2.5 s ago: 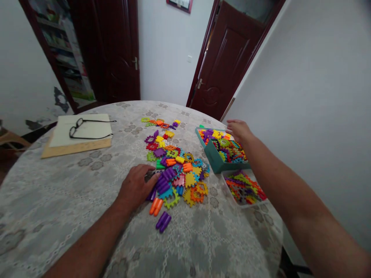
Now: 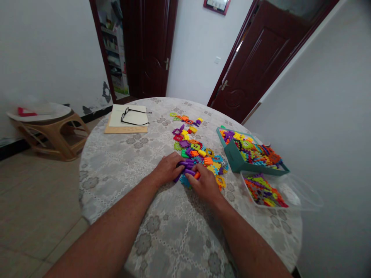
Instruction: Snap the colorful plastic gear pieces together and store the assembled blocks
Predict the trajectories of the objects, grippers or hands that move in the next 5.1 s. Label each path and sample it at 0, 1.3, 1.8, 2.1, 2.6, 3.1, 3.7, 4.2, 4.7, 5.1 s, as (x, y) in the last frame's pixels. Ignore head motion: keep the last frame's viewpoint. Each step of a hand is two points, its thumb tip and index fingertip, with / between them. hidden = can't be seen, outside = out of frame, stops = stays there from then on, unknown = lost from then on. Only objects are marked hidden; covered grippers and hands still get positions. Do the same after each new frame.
bunch of purple ribbed blocks: (189, 166) (190, 156) (246, 128) (258, 131) hidden hidden hidden hidden hidden hidden
purple ribbed block: (177, 178) (177, 178) (175, 174) (175, 175) (181, 168) (182, 161) (181, 160) (185, 160) (181, 154) (181, 154)
yellow ribbed block: (202, 153) (202, 153) (202, 153) (202, 153) (202, 153) (202, 153) (202, 153) (201, 152) (192, 157) (192, 154)
left hand: (183, 166)/(186, 165) (186, 156)/(188, 155) (171, 185)/(182, 171) (175, 178)/(179, 174) (182, 171)/(184, 169) (184, 165)/(185, 158) (187, 164)/(188, 161) (186, 161)/(188, 159) (184, 157)/(182, 152) (184, 156)/(181, 151)
right hand: (189, 173)/(191, 171) (185, 161)/(185, 155) (244, 125)/(246, 127) (253, 124)/(255, 124) (246, 127)/(244, 126) (207, 162)/(206, 158) (209, 163)/(205, 157) (203, 155)/(201, 153) (193, 160)/(195, 160) (194, 158)/(194, 155)

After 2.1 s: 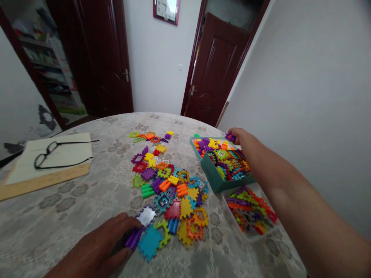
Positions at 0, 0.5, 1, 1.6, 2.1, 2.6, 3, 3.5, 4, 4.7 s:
purple ribbed block: (134, 238) (139, 229) (136, 219) (131, 224) (138, 220) (131, 210) (131, 210) hidden hidden hidden
yellow ribbed block: (173, 180) (173, 180) (173, 180) (173, 180) (173, 182) (160, 195) (159, 191) (123, 198) (194, 144) hidden
left hand: (131, 249)/(142, 233) (138, 237)/(145, 227) (141, 224)/(145, 206) (146, 223)/(149, 211) (145, 216)/(150, 206) (141, 210)/(141, 197) (140, 207)/(139, 196) (121, 207)/(127, 193) (127, 203)/(130, 194) (128, 204)/(133, 196)
right hand: (224, 131)/(226, 131) (218, 137)/(215, 136) (181, 196)/(180, 188) (182, 199)/(176, 192) (175, 186)/(172, 183) (161, 201)/(163, 199) (161, 198)/(160, 194) (120, 211)/(127, 204) (194, 152)/(195, 149) (192, 153)/(187, 150)

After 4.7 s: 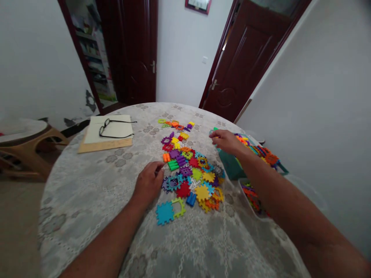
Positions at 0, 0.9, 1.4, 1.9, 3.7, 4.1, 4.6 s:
green ribbed block: (173, 164) (167, 168) (171, 166) (165, 160) hidden hidden hidden
light blue square gear tile: (165, 212) (165, 212) (165, 212) (165, 212) (165, 212) (165, 212) (174, 198)
left hand: (163, 170)/(165, 166) (159, 172)/(165, 165) (160, 172)/(166, 167) (158, 168)/(160, 162) (166, 168)/(164, 171) (173, 174)/(171, 170) (181, 204)/(181, 179)
right hand: (214, 141)/(209, 138) (172, 171)/(167, 165) (170, 170)/(169, 163) (163, 163)/(164, 153) (240, 128)/(241, 127) (210, 202)/(212, 181) (195, 197)/(195, 180)

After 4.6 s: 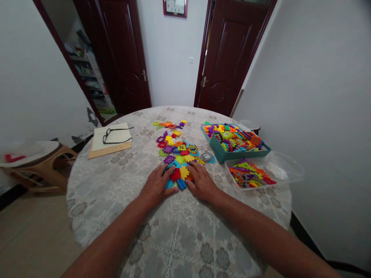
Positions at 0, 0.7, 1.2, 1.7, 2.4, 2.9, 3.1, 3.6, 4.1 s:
blue ribbed block: (181, 185) (181, 185) (189, 178) (203, 156) hidden hidden hidden hidden hidden
light blue square gear tile: (169, 184) (172, 176) (170, 176) (169, 169) (176, 178) (174, 183) (176, 183) stops
red square gear tile: (176, 175) (176, 175) (176, 175) (176, 175) (176, 175) (180, 172) (185, 168) (182, 177) hidden
left hand: (177, 188)/(174, 168) (173, 172)/(172, 162) (172, 182)/(173, 174) (166, 170)/(169, 169) (175, 182)/(176, 177) (170, 186)/(174, 186) (171, 185)/(174, 185) (174, 184)/(177, 176) (175, 185)/(176, 184)
right hand: (187, 181)/(187, 167) (200, 170)/(194, 164) (192, 182)/(190, 179) (206, 152)/(205, 156) (197, 160)/(194, 158) (185, 176)/(182, 173) (190, 172)/(186, 171) (186, 179)/(180, 177) (188, 176)/(183, 169)

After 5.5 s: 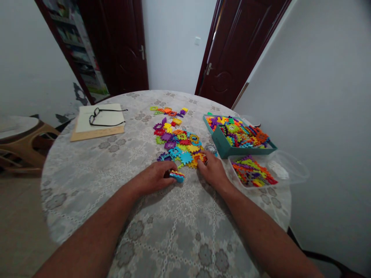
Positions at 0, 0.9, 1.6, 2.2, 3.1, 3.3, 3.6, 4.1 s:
light blue square gear tile: (177, 178) (178, 180) (178, 177) (178, 175) (267, 141) (263, 142) hidden hidden
yellow square gear tile: (177, 173) (176, 174) (187, 170) (189, 168) hidden hidden hidden hidden
left hand: (176, 180)/(177, 176) (176, 183)/(178, 176) (176, 180)/(179, 170) (177, 177)/(182, 165) (155, 146)/(154, 144) (152, 146)/(150, 144) (156, 156)/(156, 150) (169, 167)/(169, 162)
right hand: (200, 160)/(199, 152) (192, 165)/(185, 159) (190, 163)/(187, 160) (180, 183)/(176, 164) (270, 143)/(270, 138) (275, 141)/(276, 137) (244, 147)/(239, 142) (191, 168)/(193, 166)

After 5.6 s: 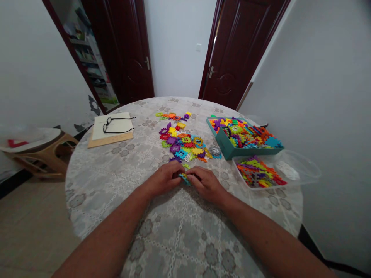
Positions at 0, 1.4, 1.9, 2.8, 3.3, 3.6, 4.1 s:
lime green gear frame: (185, 177) (185, 174) (188, 175) (189, 173) (269, 128) hidden hidden
purple square gear tile: hidden (175, 161) (175, 163) (182, 172) (276, 126) (275, 134) hidden
left hand: (181, 179)/(185, 175) (182, 182)/(189, 165) (175, 170)/(178, 158) (187, 183)/(188, 178) (187, 171)/(184, 170) (187, 170)/(184, 170) (183, 169)/(182, 169)
right hand: (189, 176)/(185, 175) (191, 173)/(189, 175) (190, 180)/(186, 173) (190, 180)/(185, 163) (260, 131)/(265, 122) (271, 137)/(274, 132) (245, 142)/(240, 139)

